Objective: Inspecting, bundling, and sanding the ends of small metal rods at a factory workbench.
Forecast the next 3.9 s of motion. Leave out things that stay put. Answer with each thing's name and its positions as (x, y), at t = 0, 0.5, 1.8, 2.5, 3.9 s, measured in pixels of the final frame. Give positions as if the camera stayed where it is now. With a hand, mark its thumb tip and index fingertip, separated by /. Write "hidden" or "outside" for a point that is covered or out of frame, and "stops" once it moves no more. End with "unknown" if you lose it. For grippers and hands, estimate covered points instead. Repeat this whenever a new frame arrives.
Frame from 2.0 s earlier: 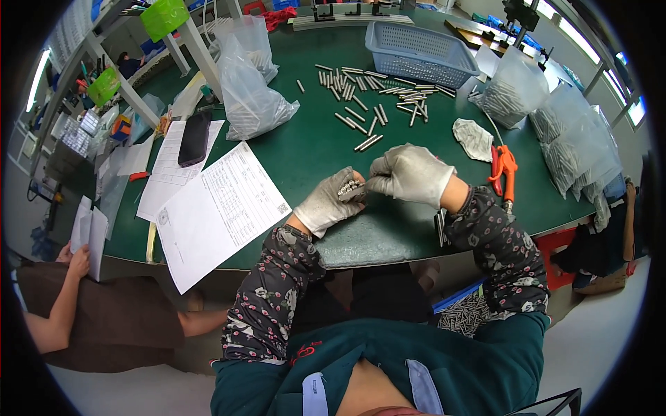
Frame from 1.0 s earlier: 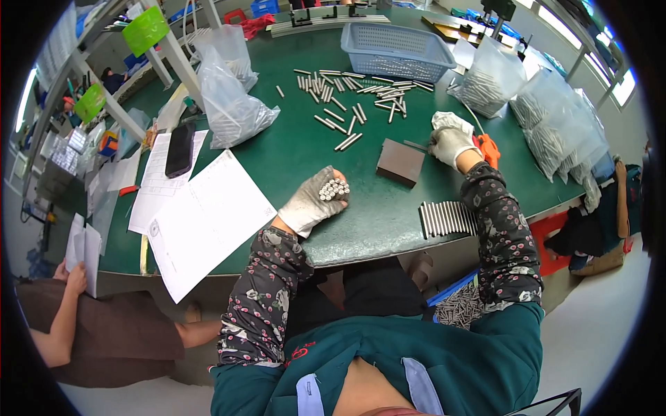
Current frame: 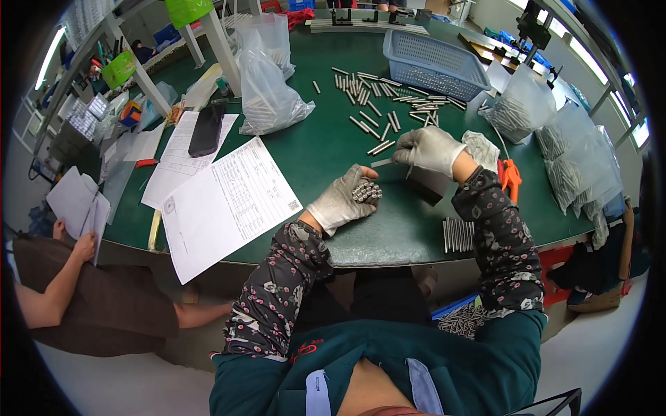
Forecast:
thin metal file with red handle: (387, 161) (378, 181) (380, 196) (390, 173) (374, 190)
left hand: (374, 214)/(375, 179) (376, 215)/(375, 179) (374, 211)/(375, 187) (373, 216)/(377, 194) (372, 218)/(373, 193)
right hand: (393, 158)/(396, 153) (388, 176)/(390, 168) (391, 190)/(391, 182) (397, 174)/(399, 169) (386, 187)/(390, 179)

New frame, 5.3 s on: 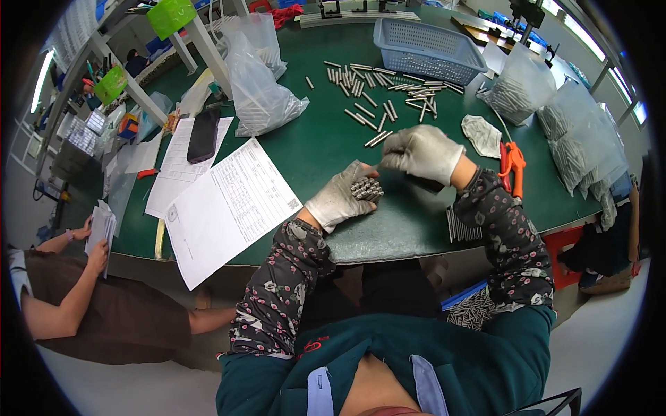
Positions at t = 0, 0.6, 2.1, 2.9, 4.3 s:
thin metal file with red handle: (377, 165) (367, 181) (440, 140) (450, 149) (450, 149)
left hand: (377, 211)/(376, 177) (378, 209)/(375, 166) (375, 213)/(370, 151) (393, 204)/(379, 144) (376, 196)/(370, 176)
right hand: (384, 165)/(388, 159) (378, 175)/(379, 168) (458, 136)/(455, 132) (374, 184)/(375, 175) (425, 162)/(431, 125)

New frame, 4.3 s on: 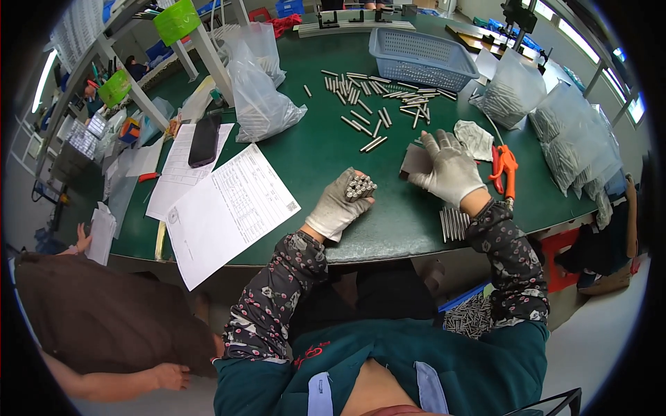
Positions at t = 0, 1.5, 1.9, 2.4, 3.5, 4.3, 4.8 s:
brown sanding block: (418, 162) (418, 162) (418, 162) (418, 162) (391, 150) (365, 183) (372, 182)
left hand: (373, 201)/(367, 182) (374, 200)/(377, 186) (377, 201)/(380, 186) (381, 202)/(379, 183) (374, 212)/(370, 189) (377, 214)/(371, 189) (379, 212)/(371, 179)
right hand: (420, 169)/(426, 132) (354, 212)/(337, 173) (358, 213)/(337, 169) (377, 205)/(382, 143) (401, 182)/(398, 149) (387, 186)/(380, 160) (393, 185)/(389, 158)

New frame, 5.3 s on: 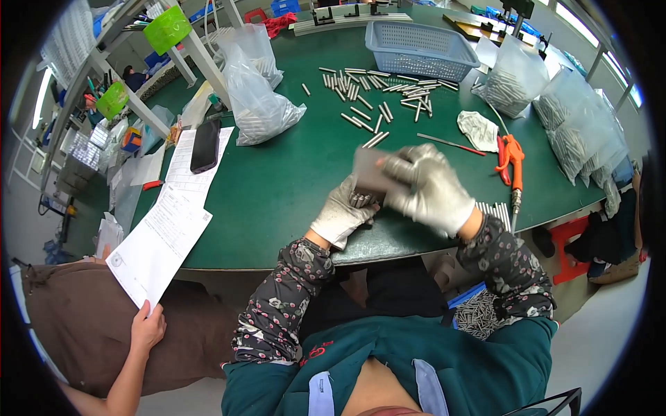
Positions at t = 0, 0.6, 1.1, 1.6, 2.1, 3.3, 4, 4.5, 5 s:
bundle of small metal rods: (362, 198) (364, 191) (360, 194) (352, 193) (350, 296) (354, 313) stops
brown sanding block: (379, 174) (416, 154) (426, 161) stops
orange air blow gun: (512, 152) (512, 152) (501, 150) (508, 141) (470, 295) (434, 305) (438, 302) (439, 306) (433, 308)
left hand: (377, 209)/(373, 179) (376, 209)/(371, 183) (372, 210)/(368, 188) (367, 210)/(359, 191) (366, 307)/(357, 292) (354, 318)/(353, 302) stops
right hand: (402, 180)/(398, 150) (418, 172)/(421, 148) (493, 139)/(504, 135) (512, 160)/(515, 165) (470, 321)/(461, 299) (436, 315)/(448, 301) (438, 318)/(451, 304) (440, 321)/(454, 306) (432, 319)/(444, 304)

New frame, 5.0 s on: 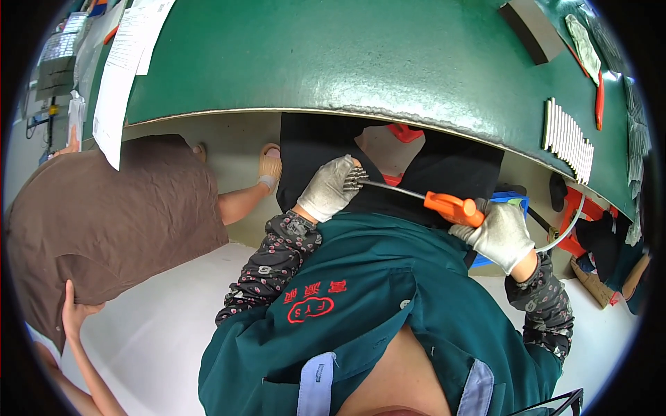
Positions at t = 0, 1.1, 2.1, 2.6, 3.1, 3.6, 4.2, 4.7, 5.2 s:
bundle of small metal rods: (355, 179) (352, 179) (341, 167) (342, 166) (344, 166) (341, 164) (337, 170) (404, 25) (400, 20)
orange air blow gun: (453, 208) (453, 208) (470, 200) (467, 199) (467, 200) (457, 199) (603, 101) (607, 94) (608, 98)
left hand: (357, 187)/(357, 166) (353, 189)/(352, 169) (359, 179)/(346, 158) (360, 177)/(347, 155) (362, 178)/(348, 157) (361, 176)/(349, 157) (358, 186)/(350, 165) (418, 50)/(411, 18) (406, 46)/(397, 4)
right hand: (454, 229)/(470, 213) (453, 234)/(470, 221) (464, 229)/(470, 214) (461, 229)/(466, 210) (461, 228)/(466, 206) (463, 224)/(475, 205) (601, 114)/(605, 115) (602, 105)/(613, 99) (399, 26)/(413, 4)

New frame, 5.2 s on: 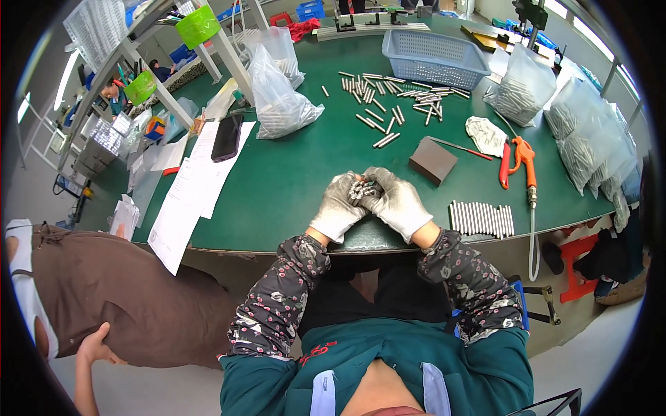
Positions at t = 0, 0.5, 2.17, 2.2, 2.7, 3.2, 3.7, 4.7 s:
bundle of small metal rods: (362, 190) (353, 189) (358, 187) (358, 189) (359, 189) (360, 189) (359, 189) (347, 194)
brown sanding block: (433, 160) (433, 160) (384, 141) (381, 143) (377, 145) (372, 156) (400, 166) (404, 167)
left hand: (370, 206)/(360, 179) (372, 207)/(360, 175) (373, 204)/(348, 156) (371, 205)/(347, 156) (371, 206)/(341, 157) (371, 207)/(342, 158) (369, 209)/(346, 155) (365, 215)/(337, 153)
right hand: (359, 196)/(366, 178) (354, 197)/(357, 173) (373, 186)/(369, 161) (375, 180)/(372, 154) (375, 174)/(371, 150) (376, 172)/(372, 150) (396, 181)/(399, 157) (347, 201)/(350, 183)

